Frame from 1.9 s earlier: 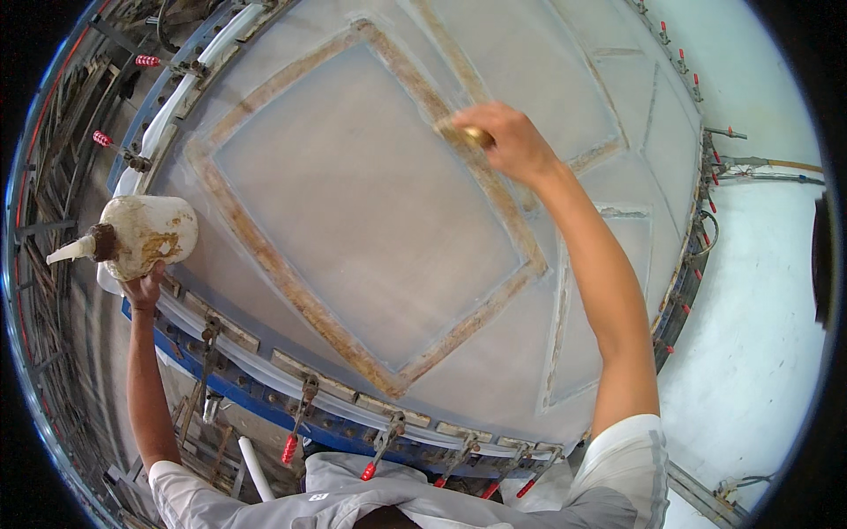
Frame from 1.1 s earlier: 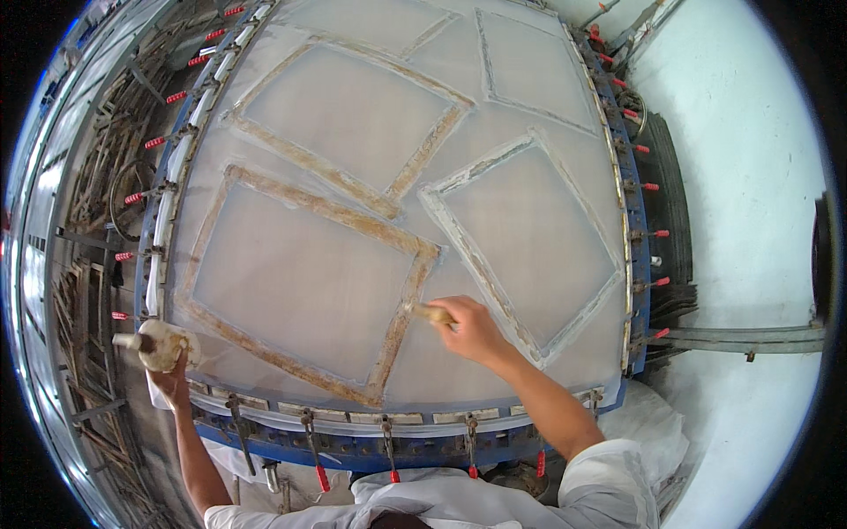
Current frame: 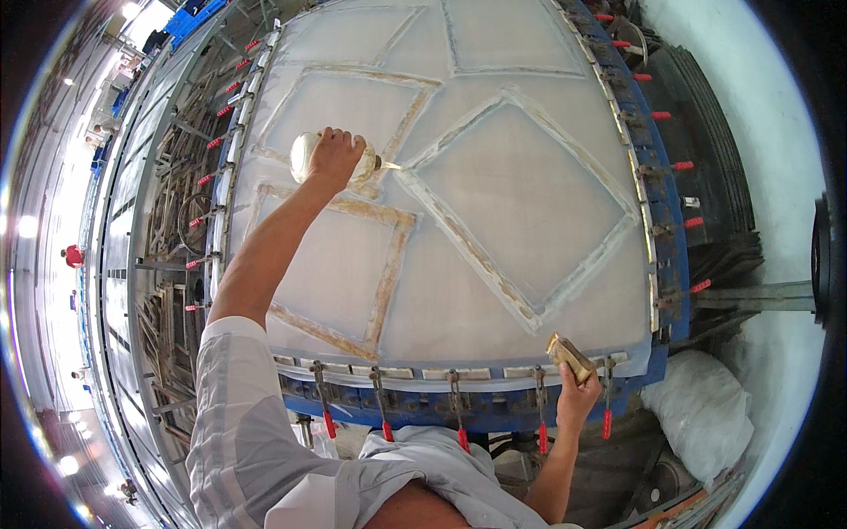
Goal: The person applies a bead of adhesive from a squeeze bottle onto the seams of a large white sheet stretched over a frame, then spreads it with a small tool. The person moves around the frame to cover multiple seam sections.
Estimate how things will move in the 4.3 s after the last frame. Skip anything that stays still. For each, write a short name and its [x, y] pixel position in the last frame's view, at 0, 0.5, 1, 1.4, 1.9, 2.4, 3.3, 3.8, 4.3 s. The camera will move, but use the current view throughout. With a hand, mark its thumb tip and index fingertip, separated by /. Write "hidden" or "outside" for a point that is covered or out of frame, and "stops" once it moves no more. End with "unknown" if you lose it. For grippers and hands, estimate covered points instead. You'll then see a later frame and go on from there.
white glue squeeze bottle: [339, 160] [379, 226] [381, 235] [383, 251] [311, 379] [326, 409] [343, 418] stops
small wooden spreading block: [570, 357] [554, 318] [485, 219] [482, 248] [428, 172] [412, 168] [461, 232] [521, 321] [439, 188]
left hand: [336, 168]/[354, 140] [372, 239]/[390, 201] [373, 267]/[373, 211] [387, 283]/[362, 236] [334, 393]/[307, 374] [353, 420]/[306, 405] [368, 426]/[322, 412] [368, 426]/[330, 413] [366, 426]/[329, 412]
right hand: [567, 364]/[571, 358] [550, 324]/[555, 315] [485, 222]/[486, 221] [482, 261]/[484, 252] [433, 174]/[425, 165] [421, 169]/[409, 165] [476, 230]/[456, 228] [535, 325]/[514, 317] [446, 188]/[434, 182]

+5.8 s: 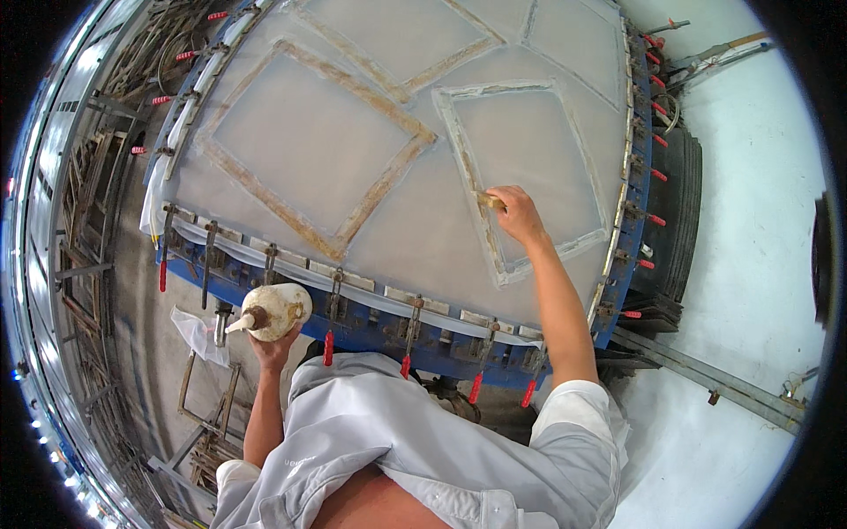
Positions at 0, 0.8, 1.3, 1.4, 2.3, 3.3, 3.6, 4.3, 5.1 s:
white glue squeeze bottle: [275, 311] [273, 310] [271, 310] [272, 311] [388, 243] [389, 250] [384, 253] [385, 247] [392, 246]
small wooden spreading block: [491, 201] [501, 274] [505, 281] [507, 293] [608, 256] [613, 237] [604, 241] [527, 277] [520, 280]
left hand: [297, 326]/[264, 303] [295, 326]/[262, 302] [294, 327]/[259, 303] [294, 326]/[257, 303] [397, 275]/[380, 213] [401, 293]/[372, 221] [398, 289]/[372, 221] [397, 285]/[376, 220] [405, 280]/[387, 216]
right hand: [500, 205]/[488, 192] [511, 285]/[499, 269] [515, 292]/[507, 273] [514, 305]/[508, 286] [605, 257]/[607, 259] [610, 240]/[617, 239] [601, 244]/[608, 238] [534, 282]/[540, 275] [512, 287]/[524, 274]

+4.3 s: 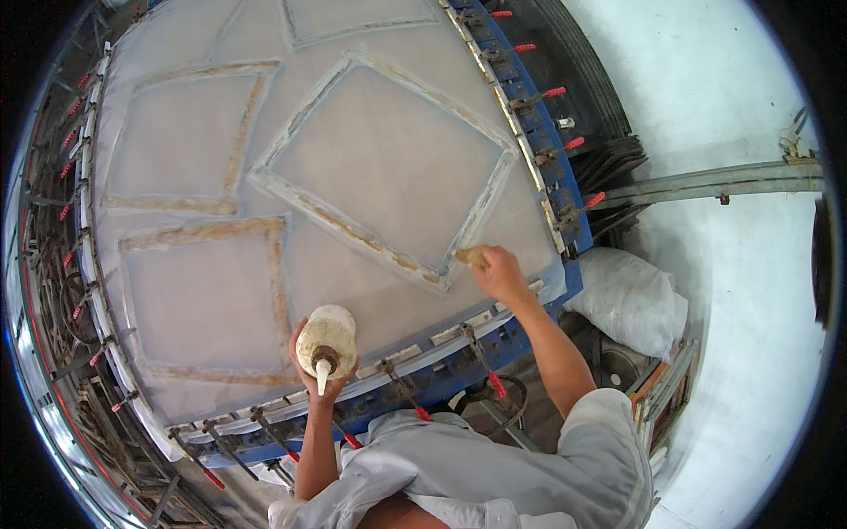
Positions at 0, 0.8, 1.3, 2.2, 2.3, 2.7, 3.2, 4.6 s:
white glue squeeze bottle: [327, 343] [329, 341] [326, 321] [398, 431] [445, 435] [560, 397] [578, 358] [433, 165]
small wooden spreading block: [471, 257] [465, 268] [502, 306] [580, 446] [590, 433] [610, 381] [645, 340] [542, 37]
left hand: [362, 363]/[301, 326] [362, 359]/[304, 321] [357, 343]/[311, 312] [407, 450]/[387, 414] [457, 452]/[438, 420] [574, 409]/[550, 377] [594, 361]/[565, 345] [457, 183]/[408, 157]
right hand: [482, 256]/[482, 245] [462, 280]/[465, 261] [496, 312]/[507, 304] [582, 451]/[584, 444] [591, 437]/[592, 432] [612, 385]/[612, 380] [647, 341]/[646, 337] [548, 37]/[540, 37]

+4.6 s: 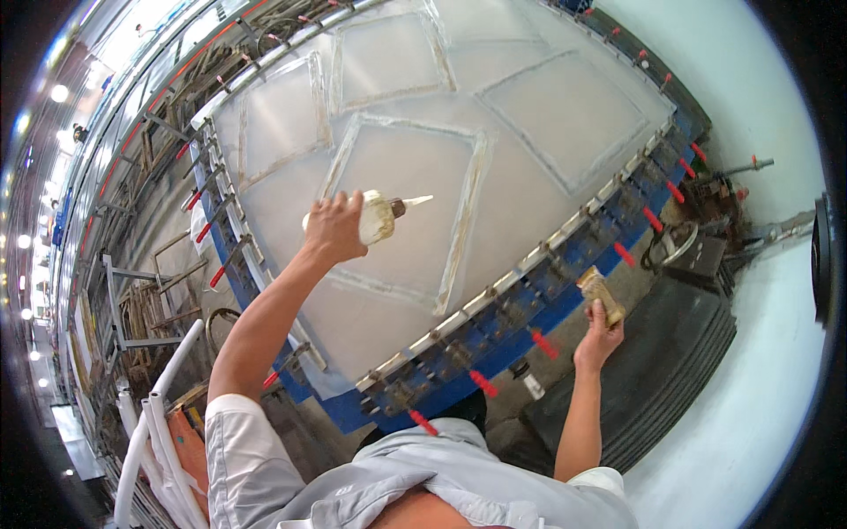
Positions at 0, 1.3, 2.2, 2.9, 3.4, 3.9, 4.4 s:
white glue squeeze bottle: [360, 218] [394, 208] [367, 275] [310, 342] [313, 350] [315, 355] [314, 344]
small wooden spreading block: [601, 296] [569, 287] [465, 272] [488, 134] [483, 136] [483, 157] [464, 258]
left hand: [356, 245]/[356, 195] [382, 223]/[400, 189] [367, 305]/[350, 254] [334, 361]/[286, 329] [335, 371]/[293, 340] [330, 366]/[294, 340] [336, 363]/[294, 332]
right hand: [603, 301]/[603, 297] [568, 291]/[570, 284] [464, 280]/[466, 268] [487, 137]/[488, 130] [486, 140]/[481, 135] [488, 161]/[484, 156] [465, 261]/[468, 251]

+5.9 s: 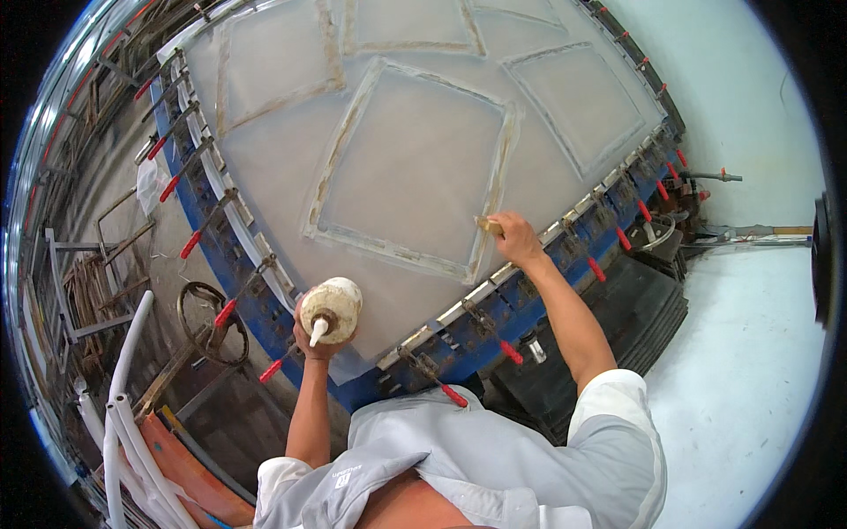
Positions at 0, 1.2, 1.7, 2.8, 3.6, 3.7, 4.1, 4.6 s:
white glue squeeze bottle: [331, 311] [333, 297] [334, 297] [375, 341] [382, 337] [381, 338] [380, 338] [369, 340]
small wooden spreading block: [490, 225] [478, 279] [481, 266] [361, 226] [318, 213] [327, 217] [421, 261] [388, 245]
left hand: [354, 326]/[308, 298] [356, 312]/[310, 285] [356, 313]/[310, 286] [403, 342]/[349, 343] [407, 332]/[350, 345] [407, 334]/[349, 345] [403, 334]/[352, 342] [399, 336]/[346, 345]
right hand: [497, 231]/[489, 219] [476, 282]/[479, 273] [482, 270]/[481, 260] [364, 232]/[359, 222] [325, 206]/[312, 211] [334, 209]/[319, 216] [435, 254]/[419, 263] [396, 237]/[379, 243]

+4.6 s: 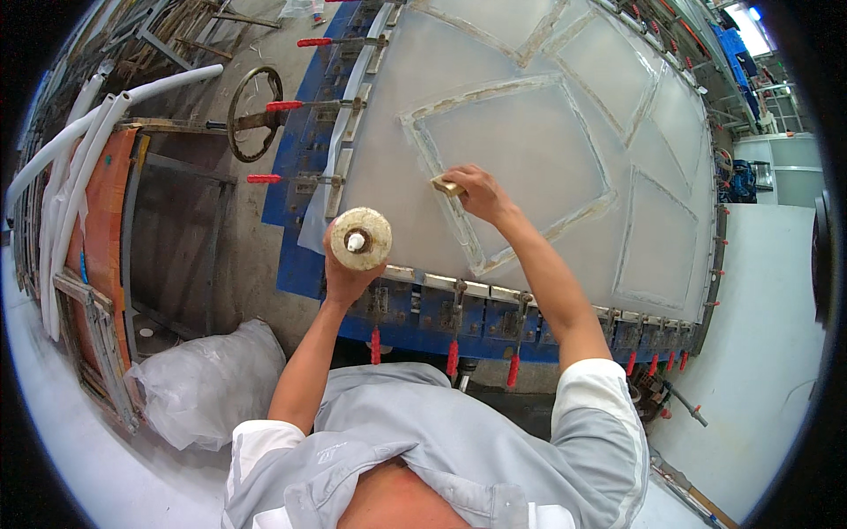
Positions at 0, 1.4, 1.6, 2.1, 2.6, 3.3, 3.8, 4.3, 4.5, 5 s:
white glue squeeze bottle: [360, 238] [357, 218] [361, 231] [430, 361] [369, 390] [456, 355] [554, 387] [554, 392] [584, 344] [564, 258]
small wooden spreading block: [446, 186] [486, 442] [458, 439] [469, 440] [509, 414] [492, 461] [668, 389] [770, 290] [687, 357] [652, 335]
left hand: [384, 259]/[340, 222] [377, 245]/[353, 200] [377, 259]/[356, 208] [439, 384]/[425, 340] [387, 405]/[356, 376] [466, 383]/[456, 333] [560, 400]/[556, 369] [567, 403]/[552, 374] [596, 359]/[582, 328] [572, 277]/[559, 250]
right hand: [457, 188]/[442, 179] [480, 442]/[483, 443] [455, 438]/[458, 442] [468, 438]/[472, 442] [504, 412]/[508, 413] [497, 463]/[502, 465] [676, 387]/[698, 368] [769, 295]/[799, 253] [688, 360]/[709, 333] [657, 340]/[659, 337]

